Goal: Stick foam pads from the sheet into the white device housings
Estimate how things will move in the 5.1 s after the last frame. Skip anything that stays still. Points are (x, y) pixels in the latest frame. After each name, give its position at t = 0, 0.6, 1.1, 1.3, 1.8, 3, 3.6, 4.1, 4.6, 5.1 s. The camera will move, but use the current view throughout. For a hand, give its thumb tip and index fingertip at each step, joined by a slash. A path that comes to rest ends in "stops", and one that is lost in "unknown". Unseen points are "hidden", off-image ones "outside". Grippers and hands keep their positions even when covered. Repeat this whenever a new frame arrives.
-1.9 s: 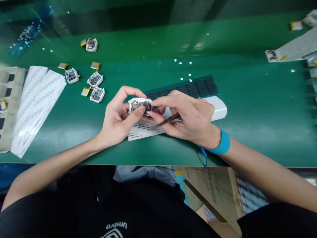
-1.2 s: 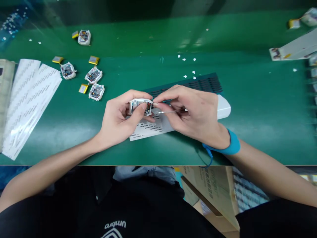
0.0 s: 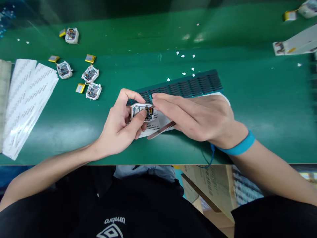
metal tweezers: (166, 128) (171, 109) (205, 71) (193, 80) (182, 80) (223, 59) (194, 81) (194, 82) (191, 83) (240, 74)
white device housing with yellow battery: (142, 112) (141, 118) (149, 123) (148, 122) (149, 120) (143, 111) (150, 118) (151, 120) (151, 121) (126, 104)
small white adhesive pad: hidden hidden hidden hidden hidden (165, 101) (149, 118) (149, 120) (146, 121) hidden
left hand: (158, 111)/(142, 105) (157, 114)/(142, 116) (160, 120)/(157, 121) (153, 122)/(158, 122) (151, 120)/(156, 120) (152, 109)/(157, 107) (156, 127)/(167, 115) (156, 128)/(168, 117) (157, 130)/(170, 122) (137, 106)/(136, 107)
right hand: (167, 112)/(151, 104) (151, 109)/(149, 115) (173, 81)/(169, 109) (179, 70)/(177, 104) (167, 64)/(165, 102) (198, 45)/(188, 79) (166, 81)/(166, 109) (160, 82)/(165, 110) (163, 88)/(165, 112) (225, 76)/(180, 83)

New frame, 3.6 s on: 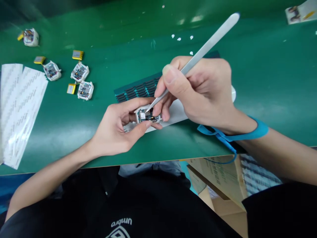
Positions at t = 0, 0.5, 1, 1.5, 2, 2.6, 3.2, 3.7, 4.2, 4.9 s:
metal tweezers: (191, 63) (191, 65) (187, 67) (249, 48) (145, 82) (155, 85) (196, 114) (173, 127) (161, 134) (162, 129)
white device housing with yellow battery: (147, 114) (148, 116) (145, 117) (115, 101) (109, 105) (118, 109) (80, 59) (110, 90) (109, 96) (106, 93)
thin black foam strip: hidden hidden hidden hidden hidden hidden (129, 66) (123, 92) (120, 105) (120, 103)
left hand: (154, 124)/(165, 109) (154, 124)/(166, 111) (155, 126)/(169, 116) (129, 103)/(129, 104) (115, 105)/(123, 107) (123, 107)/(132, 114) (93, 59)/(90, 69) (121, 87)/(112, 94) (121, 90)/(109, 99) (126, 91)/(117, 82)
right hand: (155, 67)/(161, 102) (149, 69)/(161, 103) (152, 77)/(161, 106) (231, 53)/(176, 70) (131, 86)/(133, 100) (137, 96)/(136, 104) unknown

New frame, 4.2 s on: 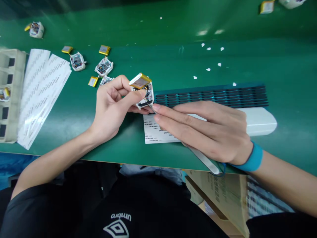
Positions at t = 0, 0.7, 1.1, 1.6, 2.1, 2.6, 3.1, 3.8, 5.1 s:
metal tweezers: (184, 141) (188, 136) (195, 128) (186, 138) (187, 140) (278, 120) (235, 118) (272, 116) (196, 127)
white device housing with yellow battery: (143, 95) (143, 90) (142, 85) (102, 7) stops
white device housing with yellow battery: (104, 67) (104, 67) (104, 67) (104, 67) (102, 63) (161, 78) (153, 102) (148, 105) (150, 119)
left hand: (148, 90)/(133, 97) (157, 91)/(145, 82) (155, 89)/(141, 75) unknown
right hand: (168, 123)/(150, 124) (173, 124)/(152, 119) (176, 119)/(160, 111) (171, 125)/(158, 121) (174, 126)/(159, 125) (206, 105)/(209, 91) (186, 106)/(175, 101) (202, 108)/(182, 90) (165, 112)/(162, 112)

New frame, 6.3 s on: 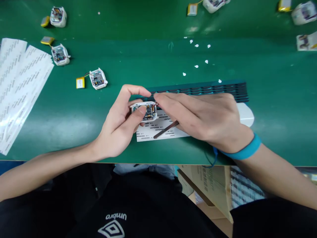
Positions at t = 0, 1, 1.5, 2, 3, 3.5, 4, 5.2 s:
metal tweezers: (171, 126) (179, 134) (181, 129) (181, 141) (176, 139) (186, 103) (271, 81) hidden
white device housing with yellow battery: (144, 111) (145, 120) (148, 116) (146, 120) (145, 117) (147, 123) (155, 130) hidden
left hand: (147, 108)/(148, 97) (152, 118)/(147, 112) (154, 119)/(149, 110) (153, 120)/(146, 118) (156, 113)/(146, 114) (153, 122)/(149, 120) (161, 130)/(162, 130) unknown
right hand: (170, 103)/(154, 100) (165, 112)/(147, 114) (161, 110)/(150, 109) (164, 114)/(149, 112) (165, 115)/(148, 118) (143, 119)/(150, 121) unknown

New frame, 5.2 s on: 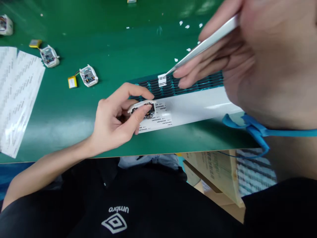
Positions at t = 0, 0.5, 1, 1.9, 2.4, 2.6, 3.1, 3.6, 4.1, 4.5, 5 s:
metal tweezers: hidden (200, 63) (194, 61) (211, 58) (166, 80) (164, 90) (207, 78) (212, 97) (186, 122) (173, 118) (172, 120)
white device housing with yellow battery: hidden (152, 108) (152, 108) hidden (129, 99) (132, 100) hidden hidden (113, 70) (110, 72) (119, 79)
thin black foam strip: hidden hidden hidden hidden hidden hidden (146, 49) (146, 54) (131, 89) (127, 93) (129, 95)

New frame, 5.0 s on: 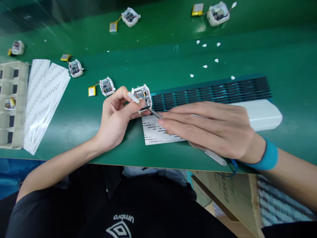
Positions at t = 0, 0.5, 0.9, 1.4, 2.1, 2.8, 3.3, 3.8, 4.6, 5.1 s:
metal tweezers: (187, 137) (188, 130) (192, 128) (185, 127) (222, 132) (210, 137) (209, 120) (205, 141) (185, 143) (205, 119)
white device housing with yellow battery: (142, 98) (144, 92) (145, 92) (79, 7) (69, 32) stops
white device housing with yellow battery: (130, 17) (130, 17) (130, 17) (130, 17) outside (174, 106) (164, 113) (163, 121) (160, 120) (162, 123)
left hand: (147, 103)/(131, 105) (154, 92)/(137, 101) (158, 92)/(136, 100) (103, 36)/(85, 36) (128, 15)/(108, 12) (185, 103)/(185, 97) (180, 106)/(174, 103) (179, 118)/(175, 116) (169, 117)/(162, 117) (170, 125)/(169, 118)
right hand: (174, 129)/(159, 124) (172, 124)/(156, 115) (171, 122)/(159, 115) (173, 123)/(163, 114) (190, 123)/(177, 108) (180, 110)/(178, 104) (175, 109)/(168, 106) (185, 108)/(170, 108) (181, 119)/(166, 110) (166, 120)/(172, 121)

